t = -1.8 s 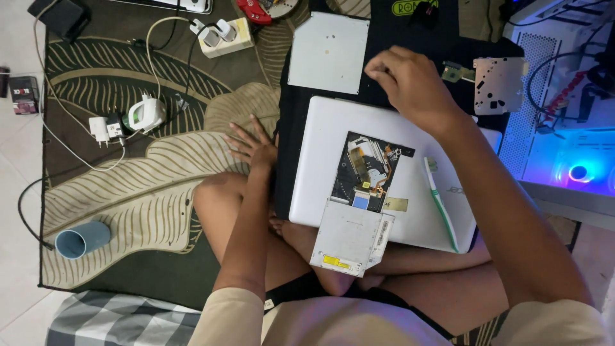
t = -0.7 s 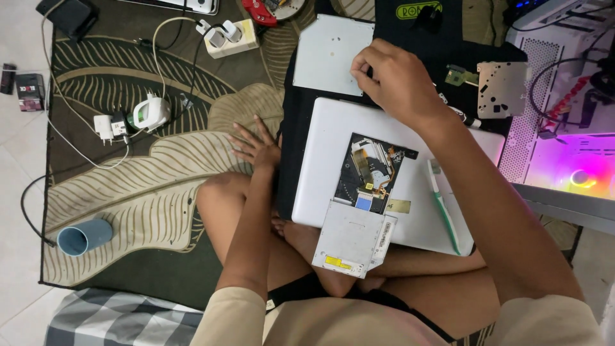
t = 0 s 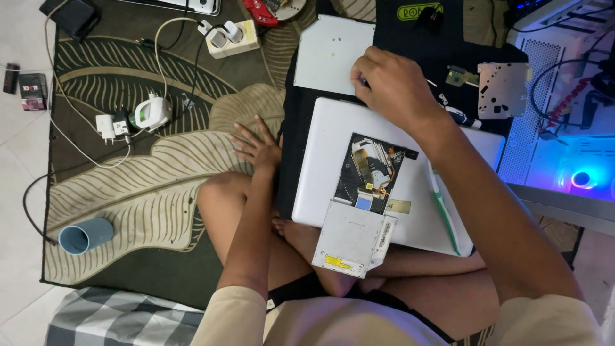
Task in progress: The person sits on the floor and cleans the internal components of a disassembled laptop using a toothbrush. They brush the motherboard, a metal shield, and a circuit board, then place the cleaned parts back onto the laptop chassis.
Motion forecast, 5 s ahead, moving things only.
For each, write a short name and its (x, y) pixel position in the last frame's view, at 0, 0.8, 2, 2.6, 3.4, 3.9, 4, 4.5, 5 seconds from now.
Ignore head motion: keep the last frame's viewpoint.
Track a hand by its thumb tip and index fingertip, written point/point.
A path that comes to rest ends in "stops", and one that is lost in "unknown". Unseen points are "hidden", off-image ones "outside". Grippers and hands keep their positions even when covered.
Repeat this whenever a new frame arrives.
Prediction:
right hand: (359, 80)/(358, 82) (360, 76)/(359, 80) (343, 43)/(342, 29) (356, 40)/(349, 45) (389, 33)/(384, 35) (331, 43)/(334, 38) (331, 41)/(335, 38) (373, 25)/(376, 27) (394, 36)/(390, 37)

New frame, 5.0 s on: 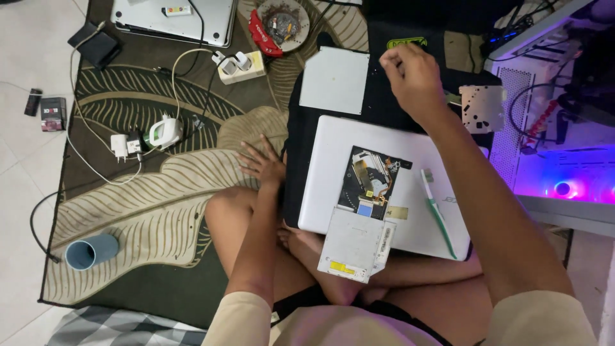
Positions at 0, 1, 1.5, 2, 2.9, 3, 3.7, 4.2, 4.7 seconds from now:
grey metal drive cover: (334, 81) (334, 81) (334, 81) (334, 81) (334, 81) (331, 80) (315, 203) (402, 205) (416, 211)
green and white toothbrush: (436, 213) (436, 213) (436, 213) (436, 213) (436, 213) (436, 213) (458, 213) (462, 221) (419, 218)
left hand: (289, 147)/(260, 135) (248, 220)/(255, 198) (195, 272)/(205, 275) (177, 202)/(183, 198) (305, 90)/(303, 84) (299, 89)/(299, 82) (301, 213)/(295, 192) (373, 216)/(370, 211) (394, 234)/(388, 196)

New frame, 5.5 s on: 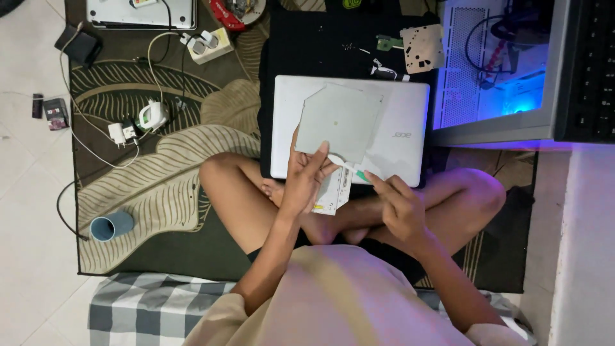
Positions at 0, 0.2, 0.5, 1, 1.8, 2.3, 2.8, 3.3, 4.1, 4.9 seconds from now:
grey metal drive cover: (337, 123) (345, 125) (347, 128) (352, 131) (348, 169) (348, 158) (328, 143) (334, 160) (346, 160) (344, 172)
green and white toothbrush: (358, 173) (373, 158) (353, 166) (384, 157) (369, 164) (351, 173) (340, 196) (395, 141) (367, 164) (383, 151)
left hand: (324, 143)/(312, 117) (327, 148)/(319, 124) (319, 147)/(326, 133) (319, 145)/(328, 130) (343, 147)/(348, 120) (296, 139)/(341, 129) (274, 128)/(324, 104) (292, 127)/(330, 135) (303, 132)/(355, 129) (311, 142)/(359, 150)
right hand: (381, 191)/(369, 177) (391, 180)/(381, 163) (378, 181)/(363, 172) (399, 172)/(389, 158) (364, 183)/(354, 161) (373, 195)/(362, 178) (365, 215)/(351, 201) (404, 151)/(398, 131) (387, 181)/(375, 163) (397, 165)/(384, 144)

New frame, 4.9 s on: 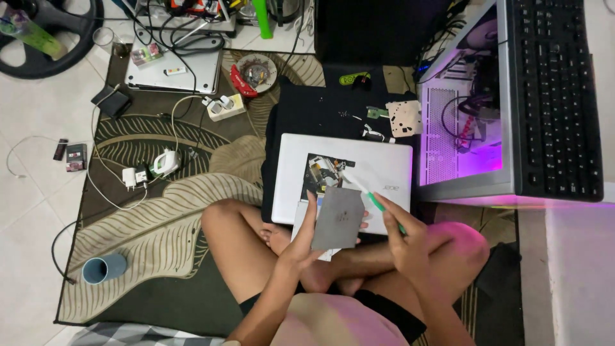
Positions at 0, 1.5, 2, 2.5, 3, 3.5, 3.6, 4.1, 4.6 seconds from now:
grey metal drive cover: (339, 218) (347, 200) (354, 202) (334, 188) (343, 199) (340, 193) (340, 191) (350, 201) (301, 208)
green and white toothbrush: (374, 200) (382, 209) (382, 198) (390, 204) (396, 213) (373, 222) (400, 198) (381, 188) (397, 186)
left hand: (312, 188)/(353, 198) (331, 213)/(334, 190) (342, 220)/(338, 190) (323, 208)/(319, 181) (326, 202)/(320, 181) (320, 195)/(322, 177) (317, 192)/(322, 176) (327, 210)/(328, 189) (283, 206)/(284, 192)
right hand: (386, 211)/(374, 192) (409, 218)/(431, 253) (393, 217)/(387, 200) (401, 222)/(396, 204) (406, 230)/(399, 209) (388, 242)/(380, 223) (414, 218)/(407, 199) (401, 207)/(384, 187) (407, 199)/(406, 192)

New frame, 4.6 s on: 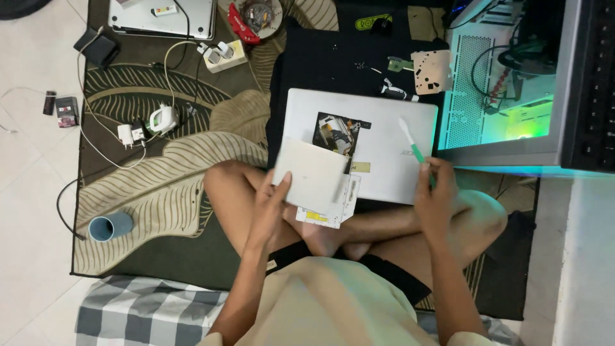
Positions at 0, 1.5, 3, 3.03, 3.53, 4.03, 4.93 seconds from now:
grey metal drive cover: (309, 176) (291, 59) (300, 63) stops
green and white toothbrush: (416, 152) (401, 160) (475, 73) (481, 73) (401, 177) (384, 188) (364, 194)
perforated metal shield: (431, 72) (431, 72) (450, 70) (454, 69) (346, 180) (358, 171) (352, 165)
left hand: (290, 173)/(290, 157) (281, 52)/(273, 45) (245, 171)/(250, 172) (247, 169)/(253, 172) (288, 162)/(337, 142) (324, 150)/(360, 132) (317, 141)/(356, 127)
right hand: (426, 167)/(426, 160) (398, 167)/(405, 159) (462, 76)/(465, 87) (463, 77)/(464, 91) (402, 190)/(395, 177) (393, 213)/(385, 192) (387, 200)/(380, 190)

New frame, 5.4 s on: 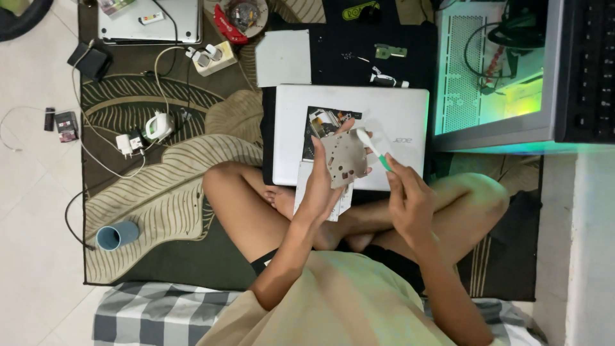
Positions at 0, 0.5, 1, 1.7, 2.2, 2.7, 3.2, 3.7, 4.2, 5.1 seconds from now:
green and white toothbrush: (383, 161) (374, 158) (369, 152) (373, 173) (372, 168) (350, 184) (390, 148) (375, 145) (386, 155) (364, 177)
perforated metal shield: (344, 158) (345, 150) (342, 152) (323, 135) (336, 136) (331, 118) (342, 156) (343, 156) (334, 152) (339, 160)
left hand: (308, 138)/(348, 120) (313, 135)/(341, 111) (311, 126)/(340, 111) (285, 138)/(326, 100) (296, 144)/(359, 111) (292, 112)/(351, 87) (298, 115)/(365, 122) (300, 118)/(363, 129) (292, 121)/(356, 122) (312, 135)/(330, 124)
right hand: (393, 174)/(387, 160) (378, 172)/(377, 151) (372, 170)/(371, 149) (377, 184)/(372, 166) (372, 182)/(367, 166) (357, 192)/(350, 180) (393, 164)/(382, 158) (391, 162)/(374, 153) (388, 176)/(378, 167) (377, 188)/(369, 169)

